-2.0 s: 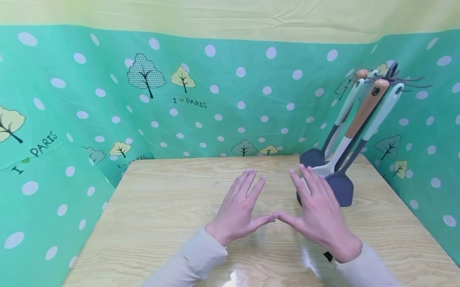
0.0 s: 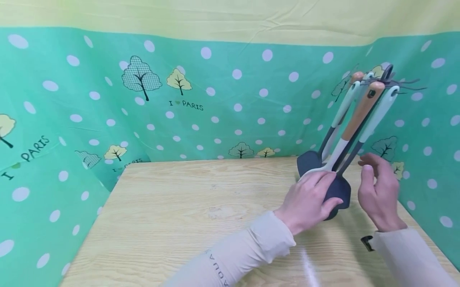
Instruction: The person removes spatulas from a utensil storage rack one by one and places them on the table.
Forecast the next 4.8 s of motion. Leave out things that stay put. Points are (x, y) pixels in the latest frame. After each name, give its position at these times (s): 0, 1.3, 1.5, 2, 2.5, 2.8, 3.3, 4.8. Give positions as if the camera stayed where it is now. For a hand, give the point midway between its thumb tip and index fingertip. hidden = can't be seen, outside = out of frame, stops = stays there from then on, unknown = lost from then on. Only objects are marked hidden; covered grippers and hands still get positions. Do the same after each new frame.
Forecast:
dark spatula with mint-green handle: (355, 151) (355, 150) (355, 150) (355, 151) (354, 150) (354, 150) (350, 150) (338, 151)
black utensil rack with hanging utensils: (344, 146) (344, 146) (344, 146) (344, 147) (344, 146) (344, 146) (341, 146) (333, 148)
left hand: (338, 188) (344, 176) (343, 175) (343, 173) (341, 172) (340, 170) (336, 169) (325, 169)
right hand: (367, 159) (340, 165) (338, 167) (338, 171) (335, 171) (334, 171) (332, 172) (324, 173)

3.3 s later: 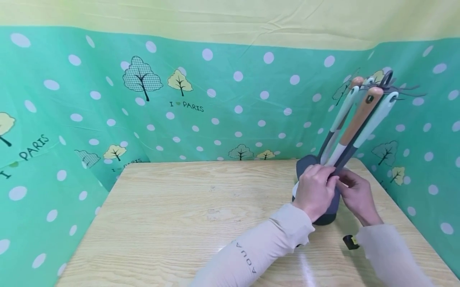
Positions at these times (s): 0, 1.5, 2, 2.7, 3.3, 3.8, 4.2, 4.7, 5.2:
dark spatula with mint-green handle: (351, 154) (339, 155) (335, 155) (330, 155) (327, 156) (324, 156) (321, 157) (317, 157) (314, 157)
black utensil rack with hanging utensils: (342, 150) (334, 152) (331, 152) (326, 153) (324, 153) (321, 154) (318, 154) (314, 154) (313, 154)
left hand: (336, 173) (325, 173) (322, 173) (318, 175) unknown
right hand: (332, 175) (324, 176) (321, 177) (317, 178) (315, 179) (312, 179) (309, 180) (306, 179) (304, 180)

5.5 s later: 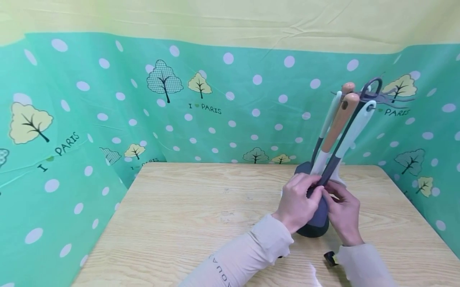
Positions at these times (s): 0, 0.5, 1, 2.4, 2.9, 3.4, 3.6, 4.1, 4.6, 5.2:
dark spatula with mint-green handle: (333, 162) (330, 162) (327, 162) (314, 161) (309, 161) (305, 161) (304, 161) (300, 161) (297, 160) (294, 161)
black utensil rack with hanging utensils: (331, 159) (328, 159) (325, 158) (314, 158) (310, 158) (306, 157) (305, 157) (301, 157) (298, 157) (296, 157)
left hand: (321, 183) (317, 182) (315, 182) (304, 182) (299, 182) (295, 182) (294, 182) (290, 182) (287, 182) (285, 182)
right hand: (322, 186) (318, 186) (316, 186) (306, 185) (301, 184) (298, 185) (296, 184) (293, 185) (291, 184) (288, 184)

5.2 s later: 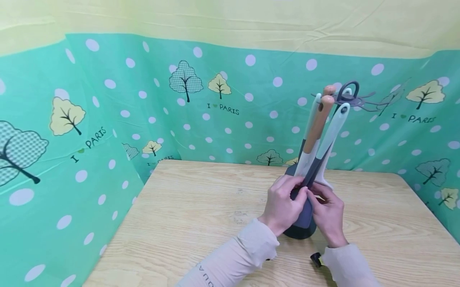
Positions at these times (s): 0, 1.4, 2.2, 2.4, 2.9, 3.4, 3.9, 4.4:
dark spatula with mint-green handle: (315, 164) (312, 164) (312, 164) (312, 164) (312, 166) (306, 171) (290, 176) (274, 178)
left hand: (304, 184) (302, 185) (304, 184) (304, 184) (304, 185) (299, 190) (285, 194) (270, 198)

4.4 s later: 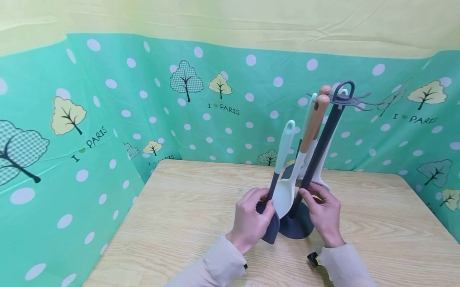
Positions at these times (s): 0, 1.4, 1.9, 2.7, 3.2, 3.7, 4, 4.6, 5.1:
dark spatula with mint-green handle: (275, 179) (230, 188) (213, 191) (191, 196) (180, 196) (171, 197) (166, 197) (157, 197) (152, 196)
left hand: (270, 198) (224, 209) (206, 212) (182, 217) (170, 216) (161, 216) (157, 216) (147, 216) (142, 216)

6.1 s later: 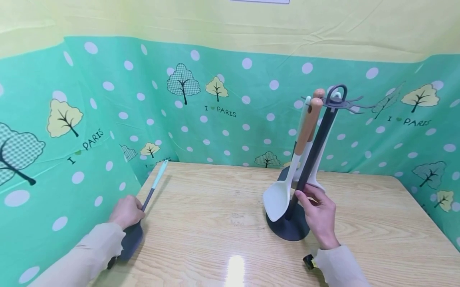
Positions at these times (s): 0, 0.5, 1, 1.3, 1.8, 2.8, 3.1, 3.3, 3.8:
left hand: (135, 218) (129, 222) (126, 223) (126, 223) (127, 222) (129, 218) (131, 217) (132, 216) (139, 213)

